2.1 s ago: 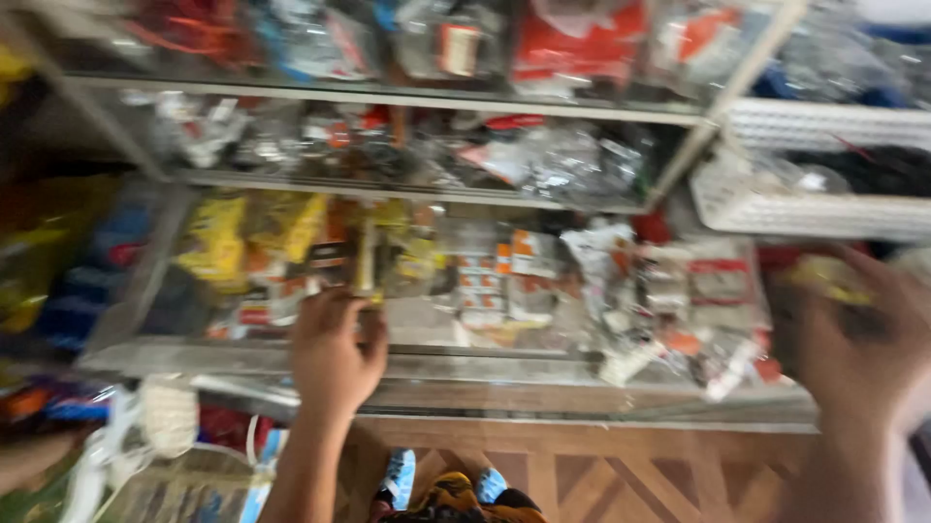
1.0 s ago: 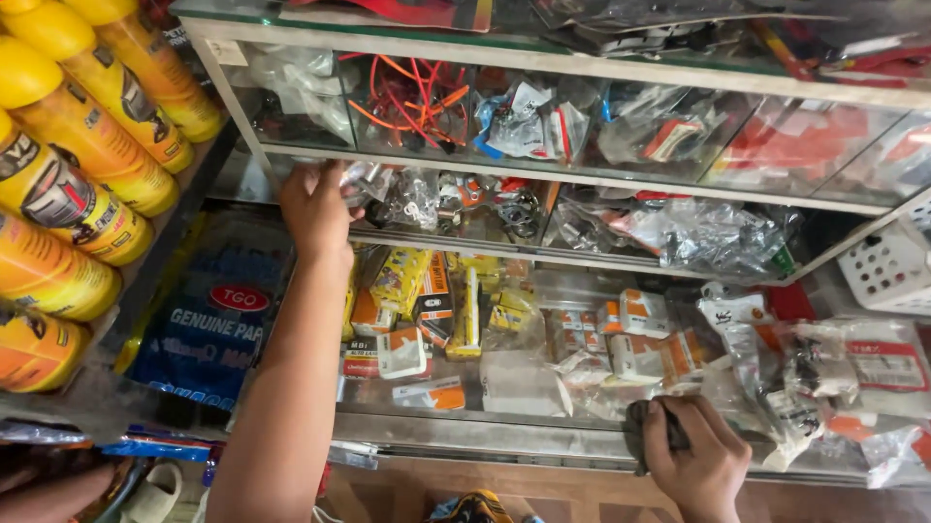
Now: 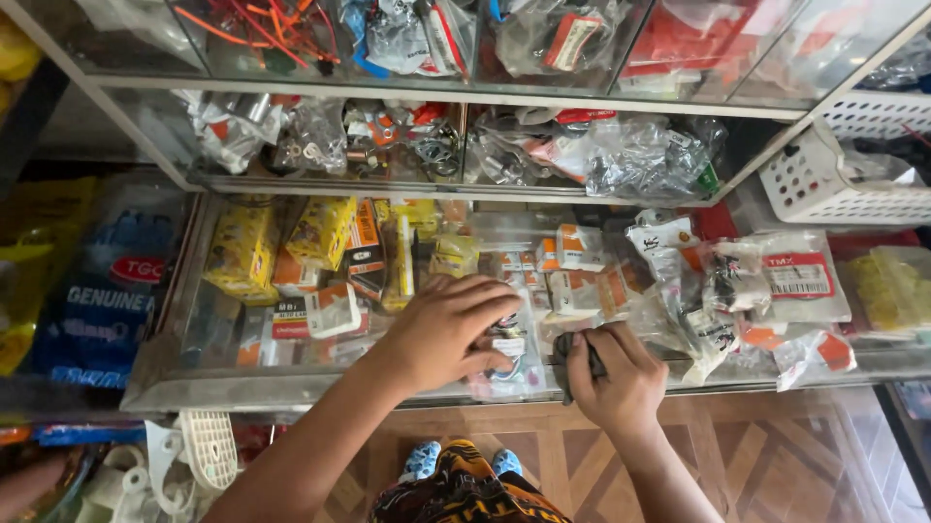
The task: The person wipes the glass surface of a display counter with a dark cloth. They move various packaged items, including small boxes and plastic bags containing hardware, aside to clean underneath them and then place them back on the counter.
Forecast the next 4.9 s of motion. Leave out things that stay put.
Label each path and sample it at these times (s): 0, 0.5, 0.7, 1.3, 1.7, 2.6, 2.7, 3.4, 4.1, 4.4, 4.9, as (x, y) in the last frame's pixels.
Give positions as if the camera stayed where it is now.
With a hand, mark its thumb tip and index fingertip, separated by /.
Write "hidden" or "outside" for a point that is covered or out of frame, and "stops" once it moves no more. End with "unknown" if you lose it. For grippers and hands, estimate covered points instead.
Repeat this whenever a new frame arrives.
dark gray cloth: (576, 360) (569, 305) (492, 340) (561, 309) (557, 343) (655, 388) (669, 391) (605, 328) (571, 345) (566, 350) (623, 311)
white and orange parts packet with barcode label: (506, 346) (515, 359) (494, 370) (510, 367) (502, 357) (515, 369) (532, 373) (534, 357) (508, 352) (513, 374) (488, 381)
left hand: (510, 367)/(518, 300) (510, 381)/(496, 286) (503, 395)/(492, 284) (506, 397)/(508, 286) (508, 403)/(499, 288) (490, 407)/(527, 335) (509, 373)/(524, 325) (519, 346)/(498, 286) (495, 342)/(483, 312) (501, 359)/(496, 338) (459, 336)/(466, 331)
right hand: (582, 338)/(584, 337) (581, 292)/(586, 276) (508, 362)/(479, 335) (571, 351)/(545, 316) (574, 373)/(545, 342) (681, 384)/(675, 361) (697, 384)/(688, 361) (614, 339)/(609, 310) (584, 358)/(568, 336) (540, 351)/(546, 319) (622, 301)/(648, 281)

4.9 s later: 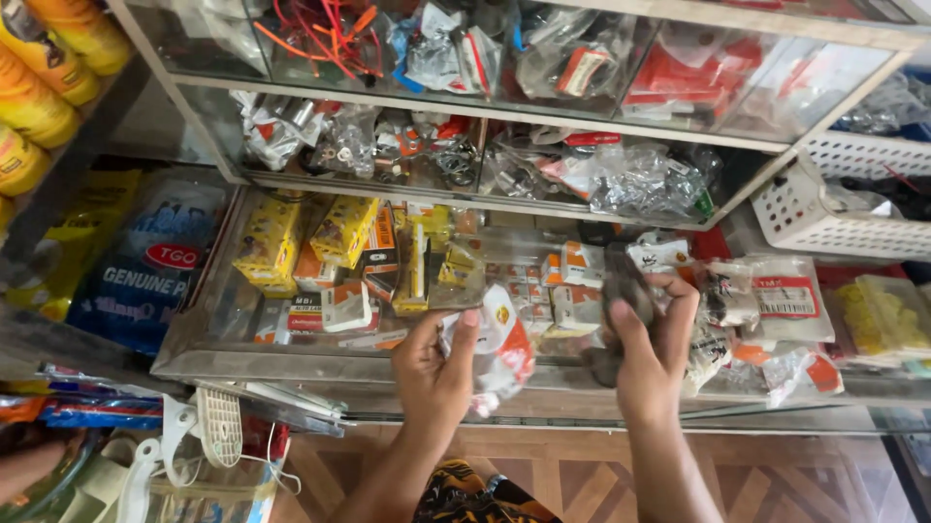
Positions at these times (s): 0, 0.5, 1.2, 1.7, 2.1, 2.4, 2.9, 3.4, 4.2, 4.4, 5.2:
dark gray cloth: (623, 312) (566, 327) (548, 372) (630, 414) (818, 305) (781, 356) (610, 383) (582, 339) (584, 316) (501, 305) (570, 335)
white and orange parts packet with barcode label: (495, 349) (519, 368) (518, 378) (583, 373) (765, 291) (788, 297) stops
white and orange packet with metal part: (284, 123) (284, 123) (284, 123) (284, 123) (284, 123) (297, 124) (435, 205) (515, 294) (518, 301) (500, 294) (502, 304)
left hand: (469, 321)/(476, 320) (507, 324)/(503, 333) (511, 333)/(504, 336) (578, 373)/(568, 382) (442, 243)/(439, 234) (323, 140)/(278, 97) (403, 251)/(390, 240) (505, 358)/(490, 308) (500, 345)/(495, 273) (502, 348)/(486, 273) (499, 384)/(485, 282)
right hand: (621, 302)/(647, 286) (551, 316)/(549, 313) (536, 358)/(542, 348) (582, 425)/(623, 358) (788, 289)/(827, 289) (761, 329)/(801, 316) (599, 362)/(611, 347) (587, 314)/(587, 296) (600, 327)/(571, 296) (524, 312)/(496, 279) (584, 347)/(559, 325)

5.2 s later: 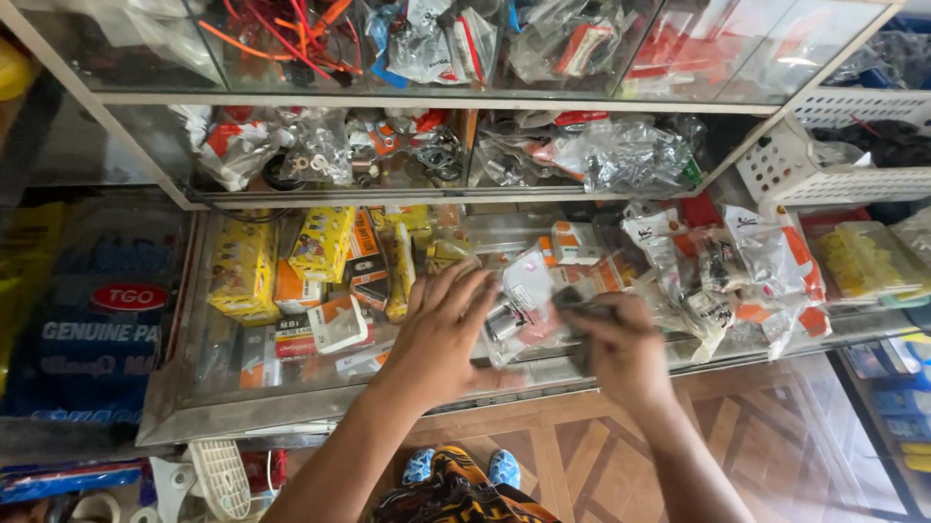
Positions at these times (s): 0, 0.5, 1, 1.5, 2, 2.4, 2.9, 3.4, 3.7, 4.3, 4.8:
dark gray cloth: (582, 320) (660, 340) (499, 323) (565, 340) (550, 355) (552, 344) (637, 445) (879, 333) (844, 288) (716, 382) (625, 449)
white and orange packet with metal part: (521, 305) (541, 321) (462, 335) (498, 314) (500, 313) (513, 315) (646, 339) outside (850, 258) (833, 290) (833, 290)
white and orange plastic packet: (233, 150) (233, 150) (233, 150) (233, 150) (233, 150) (233, 150) (233, 150) (233, 150) (233, 150) (239, 121) (332, 240)
left hand: (525, 386)/(491, 281) (525, 342)/(520, 344) (479, 305)/(487, 278) (486, 342)/(489, 303) (481, 364)/(491, 305) (480, 369)/(494, 304) (584, 391)/(579, 265) (547, 345)/(534, 310) (388, 333)/(372, 318) (255, 151)/(226, 87) (312, 222)/(316, 222)
right hand: (598, 329)/(571, 312) (688, 324)/(677, 301) (483, 340)/(493, 306) (562, 367)/(559, 352) (559, 358)/(554, 333) (558, 360)/(554, 332) (613, 437)/(622, 380) (833, 311)/(883, 318) (814, 273)/(833, 271) unknown

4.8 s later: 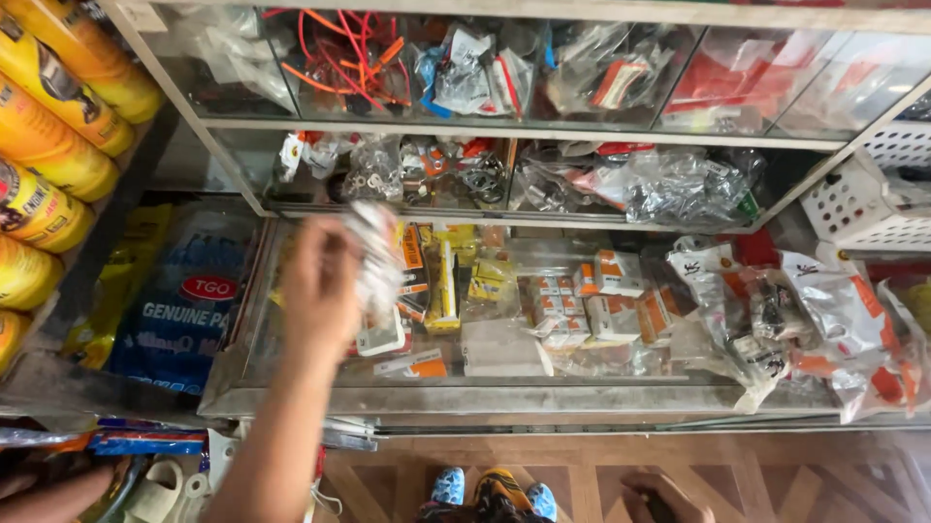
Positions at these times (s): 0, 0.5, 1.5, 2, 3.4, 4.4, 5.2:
dark gray cloth: (655, 506) (550, 410) (536, 328) (553, 381) (551, 335) (510, 317) (524, 347)
white and orange plastic packet: (372, 261) (502, 361) (513, 312) (538, 310) (536, 313) (497, 322) (509, 320)
left hand: (353, 244)/(357, 245) (513, 366)/(519, 351) (499, 357)/(527, 288) (511, 336)/(523, 266) (508, 343)/(523, 270) (498, 287)/(496, 278) (511, 326)/(499, 313)
right hand: (633, 486)/(634, 480) (526, 369)/(535, 359) (546, 289)/(570, 272) (576, 373)/(563, 358) (549, 343)/(550, 332) (516, 301)/(523, 280) (554, 383)/(531, 346)

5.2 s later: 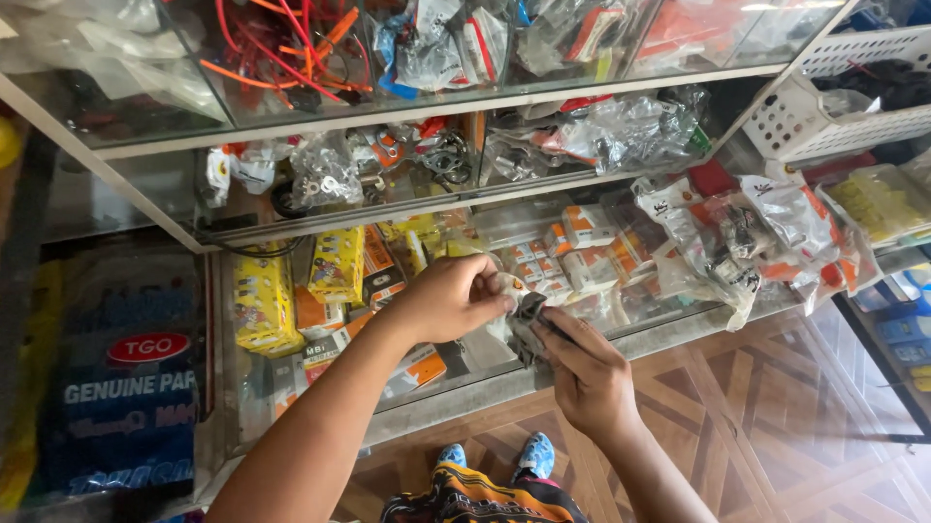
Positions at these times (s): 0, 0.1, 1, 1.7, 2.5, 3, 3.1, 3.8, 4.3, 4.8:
dark gray cloth: (529, 327) (533, 326) (532, 294) (542, 280) (589, 288) (693, 294) (837, 266) (783, 317) (625, 325) (631, 328)
white and orange plastic packet: (505, 302) (508, 304) (499, 332) (508, 327) (474, 260) (655, 235) (787, 200) (831, 199) stops
white and orange packet with metal cylinder: (256, 166) (256, 166) (256, 166) (256, 166) (256, 166) (256, 166) (256, 166) (256, 166) (294, 145) (359, 225)
left hand: (511, 309)/(490, 296) (517, 324)/(496, 294) (514, 265)/(503, 263) (511, 261)/(503, 268) (444, 212)/(446, 216) (503, 238)/(498, 241) (491, 227)/(481, 226) (424, 218)/(418, 216) (309, 130)/(255, 97) (316, 249)/(320, 252)
right hand: (567, 355)/(537, 324) (567, 352)/(539, 323) (513, 302)/(522, 284) (522, 294)/(526, 284) (573, 288)/(598, 251) (685, 296)/(719, 254) (827, 260)/(867, 216) (777, 311)/(781, 286) (624, 338)/(623, 295) (632, 340)/(629, 301)

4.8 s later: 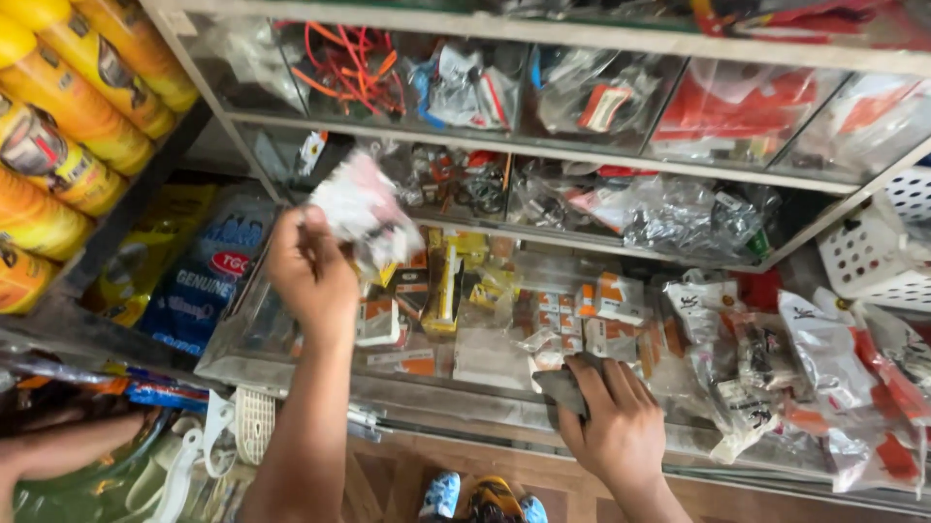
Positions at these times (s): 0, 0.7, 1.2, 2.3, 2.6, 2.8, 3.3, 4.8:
dark gray cloth: (567, 385) (579, 368) (508, 371) (517, 413) (530, 422) (539, 426) (567, 454) (570, 391)
white and orange packet with metal cylinder: (364, 211) (475, 340) (472, 342) (514, 325) (506, 332) (518, 340) (473, 450) (485, 365)
left hand: (318, 213)/(325, 218) (485, 363)/(475, 303) (471, 400)/(472, 293) (459, 374)/(474, 339) (446, 366)/(470, 353) (444, 359)/(470, 350) (463, 429)/(486, 416) (479, 341)/(494, 343)
right hand: (566, 398)/(572, 358) (591, 352)/(587, 317) (523, 378)/(514, 365) (477, 420)/(489, 365) (502, 410)/(479, 383) (515, 414)/(505, 398) (554, 419)/(559, 420) (567, 396)/(622, 330)

